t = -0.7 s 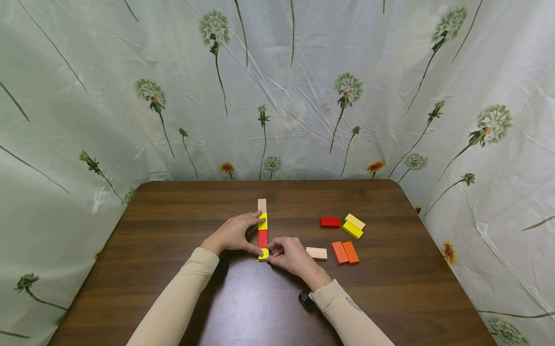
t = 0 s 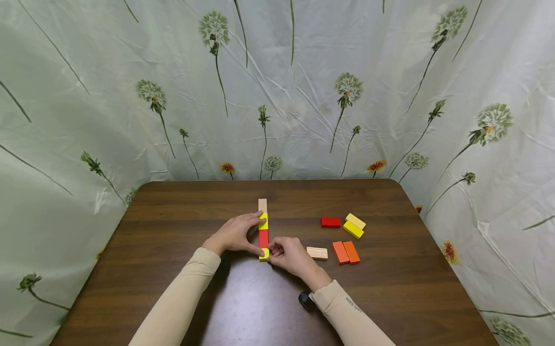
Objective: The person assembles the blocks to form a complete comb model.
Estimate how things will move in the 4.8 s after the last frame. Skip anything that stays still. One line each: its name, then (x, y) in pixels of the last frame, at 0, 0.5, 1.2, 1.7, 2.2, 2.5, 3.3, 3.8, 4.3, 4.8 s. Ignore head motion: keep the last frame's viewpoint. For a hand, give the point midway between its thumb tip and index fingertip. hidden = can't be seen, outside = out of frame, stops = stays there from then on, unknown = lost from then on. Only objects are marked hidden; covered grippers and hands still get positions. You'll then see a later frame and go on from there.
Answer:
natural wood block with striped grain: (317, 253) (317, 253) (317, 253) (316, 252) (315, 253) (311, 255) (310, 255) (308, 255) (299, 259) (288, 268)
right hand: (265, 258) (265, 258) (307, 245) (317, 253) (316, 260) (312, 264) (310, 259) (310, 259) (300, 264) (288, 271)

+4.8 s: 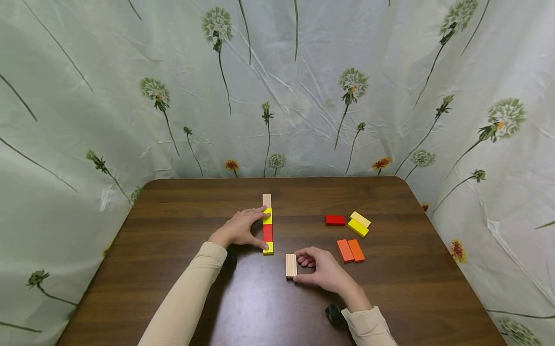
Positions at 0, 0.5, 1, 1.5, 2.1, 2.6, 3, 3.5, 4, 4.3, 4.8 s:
natural wood block with striped grain: (291, 266) (276, 269) (270, 267) stops
right hand: (291, 270) (276, 274) (270, 271) (268, 269) (268, 267) (267, 270) (267, 270) (267, 270) (268, 269) (269, 269) (295, 244)

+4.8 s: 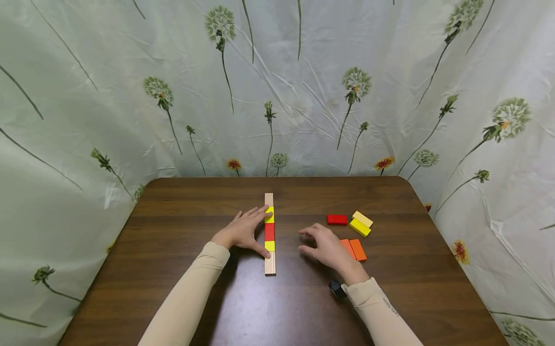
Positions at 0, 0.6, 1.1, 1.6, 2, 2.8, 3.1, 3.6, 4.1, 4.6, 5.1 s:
red block: (336, 220) (336, 220) (336, 219) (332, 222) (328, 221) (318, 225) (314, 228) (312, 234) (311, 239) (311, 244) (309, 252)
right hand: (297, 243) (323, 222) (331, 219) (330, 222) (325, 221) (314, 227) (309, 227) (309, 238) (310, 242) (310, 246) (307, 256)

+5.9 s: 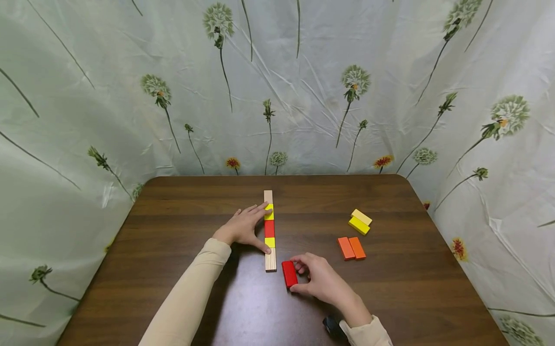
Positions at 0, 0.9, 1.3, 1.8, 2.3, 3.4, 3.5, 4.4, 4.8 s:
red block: (290, 275) (275, 286) (271, 285) stops
right hand: (288, 278) (273, 291) (268, 291) (268, 289) (270, 288) (269, 287) stops

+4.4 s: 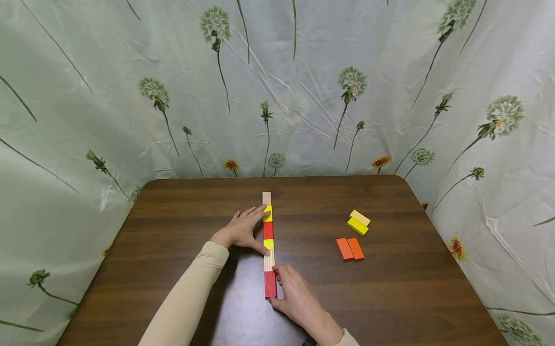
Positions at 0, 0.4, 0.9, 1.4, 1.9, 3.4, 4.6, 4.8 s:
pale yellow block: (360, 217) (360, 217) (360, 217) (360, 217) (360, 218) (335, 199) (292, 195) (288, 196)
right hand: (268, 288) (266, 286) (316, 238) (359, 221) (366, 222) (342, 204) (297, 199) (294, 200)

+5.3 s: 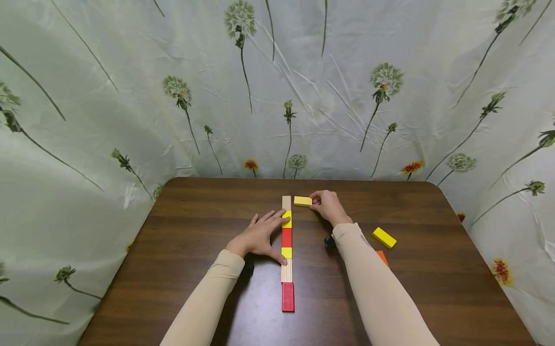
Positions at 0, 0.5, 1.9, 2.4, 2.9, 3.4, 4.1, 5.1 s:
right hand: (308, 203) (307, 202) (317, 199) (351, 207) (367, 220) (376, 232) (381, 239) (385, 243)

